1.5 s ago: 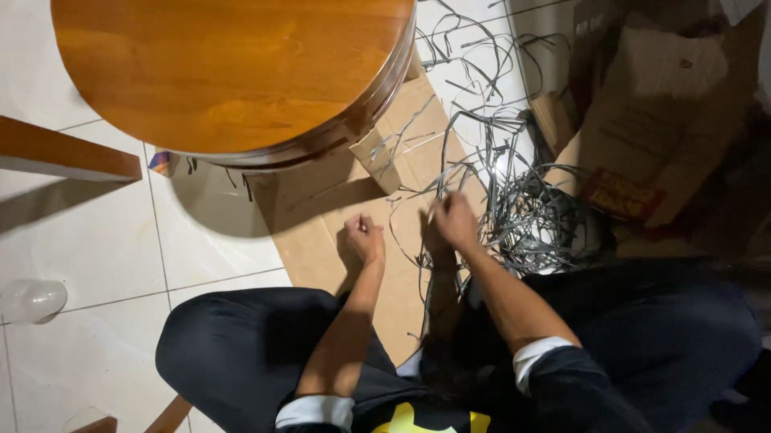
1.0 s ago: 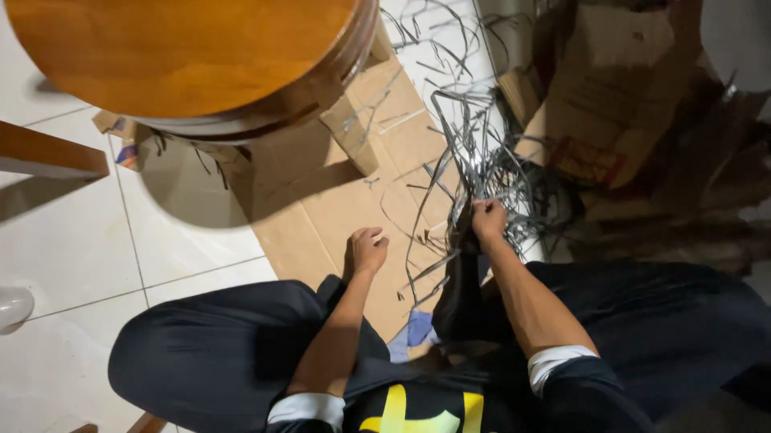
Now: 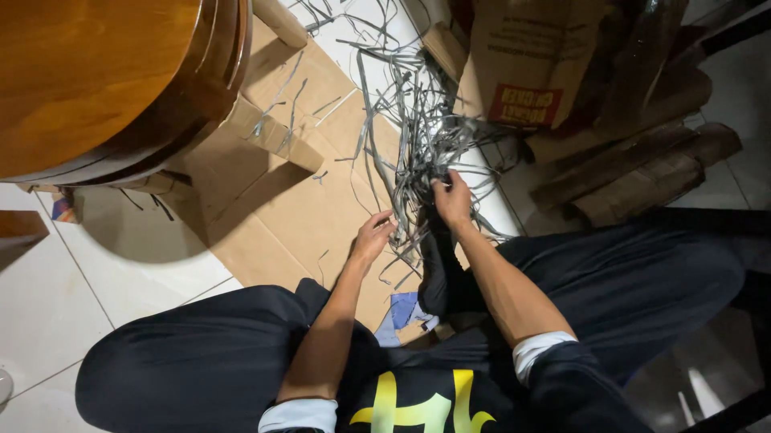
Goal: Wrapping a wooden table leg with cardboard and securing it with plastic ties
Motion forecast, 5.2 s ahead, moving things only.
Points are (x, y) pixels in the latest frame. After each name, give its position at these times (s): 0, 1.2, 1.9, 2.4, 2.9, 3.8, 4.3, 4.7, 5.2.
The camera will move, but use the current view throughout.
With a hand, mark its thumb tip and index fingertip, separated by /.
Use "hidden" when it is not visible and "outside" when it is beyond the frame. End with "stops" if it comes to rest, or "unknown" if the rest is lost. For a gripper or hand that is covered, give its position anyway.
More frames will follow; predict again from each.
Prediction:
thin gray plastic tie: hidden hidden (466, 183) (471, 130) (511, 102) (520, 103) (472, 155) (501, 119) (348, 188)
left hand: (398, 224)/(392, 211) (384, 221)/(379, 212) (375, 233)/(370, 222) (390, 207)/(387, 197) (390, 207)/(388, 195) (396, 203)/(399, 191) (469, 211)/(457, 144) (353, 186)/(367, 205) (350, 195)/(358, 205)
right hand: (436, 180)/(443, 174) (479, 192)/(484, 181) (463, 185)/(465, 180) (482, 116)/(480, 110) (518, 110)/(521, 101) (630, 75)/(619, 46) (506, 139)/(483, 134) (625, 58)/(626, 46) (354, 194)/(354, 184)

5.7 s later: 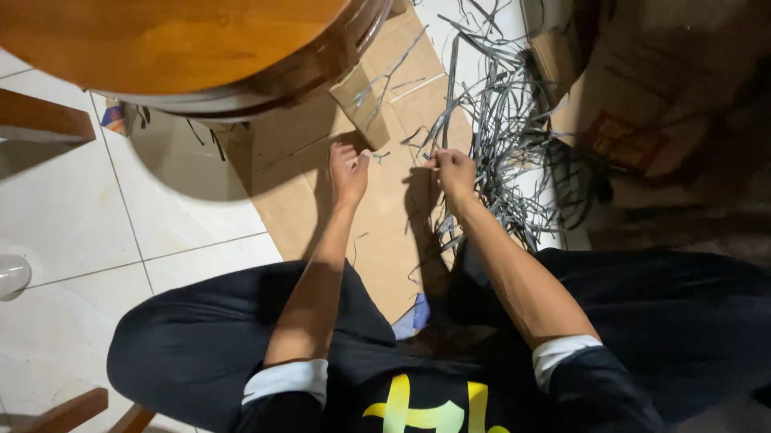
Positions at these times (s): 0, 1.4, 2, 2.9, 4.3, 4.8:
thin gray plastic tie: (404, 150) (367, 147) (380, 165) (391, 149) (378, 150) (380, 150)
left hand: (366, 154)/(349, 139) (354, 157)/(364, 165) (385, 182)/(388, 177) (392, 141)/(394, 144) (379, 156)/(375, 152) (378, 160)/(377, 154)
right hand: (440, 151)/(433, 155) (373, 144)/(384, 126) (384, 159)/(378, 162) (393, 152)/(390, 158) (385, 142)/(392, 140) (394, 143)/(398, 136)

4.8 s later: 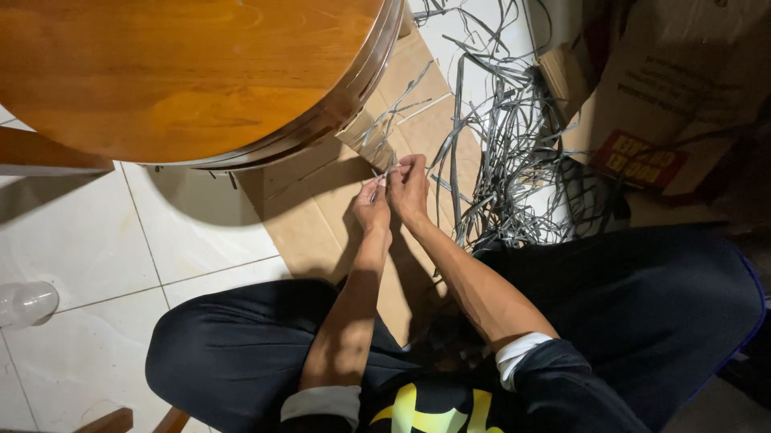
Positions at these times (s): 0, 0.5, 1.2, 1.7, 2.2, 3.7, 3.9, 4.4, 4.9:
thin gray plastic tie: (384, 174) (377, 177) (390, 160) (387, 137) (383, 133) (381, 148) (385, 147) (383, 152) (392, 161)
left hand: (383, 182)/(382, 176) (382, 183)/(380, 178) (357, 180)/(360, 177) (354, 176)/(356, 181) (382, 170)/(380, 172) (388, 156)/(391, 162) (390, 156)/(393, 159) (388, 151)/(384, 166) (381, 146)/(374, 159)
right hand: (397, 169)/(402, 162) (387, 165)/(389, 166) (419, 127)/(416, 128) (388, 107)/(383, 109) (397, 100)/(394, 106) (397, 150)/(392, 144) (394, 152)/(389, 134) (389, 147)/(393, 149) (393, 167)/(390, 170)

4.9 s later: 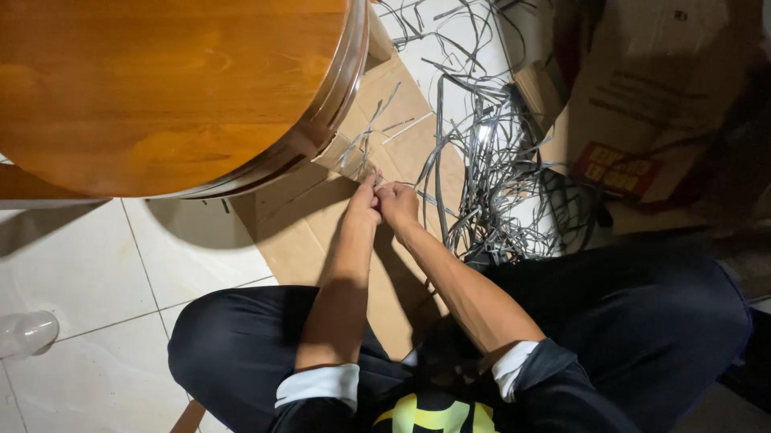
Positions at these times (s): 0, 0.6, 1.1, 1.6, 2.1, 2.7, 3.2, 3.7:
left hand: (368, 169)/(363, 182) (369, 171)/(360, 181) (366, 169)/(356, 179) (365, 169)/(353, 178) (365, 173)/(352, 181) (376, 178)/(369, 176) (377, 177)/(376, 175) (363, 185)/(364, 185)
right hand: (379, 189)/(377, 192) (380, 182)/(378, 185) (383, 179)/(383, 179) (385, 171)/(382, 169) (384, 167)/(378, 173) (380, 165)/(376, 172) (380, 167)/(377, 169) (383, 156)/(381, 160)

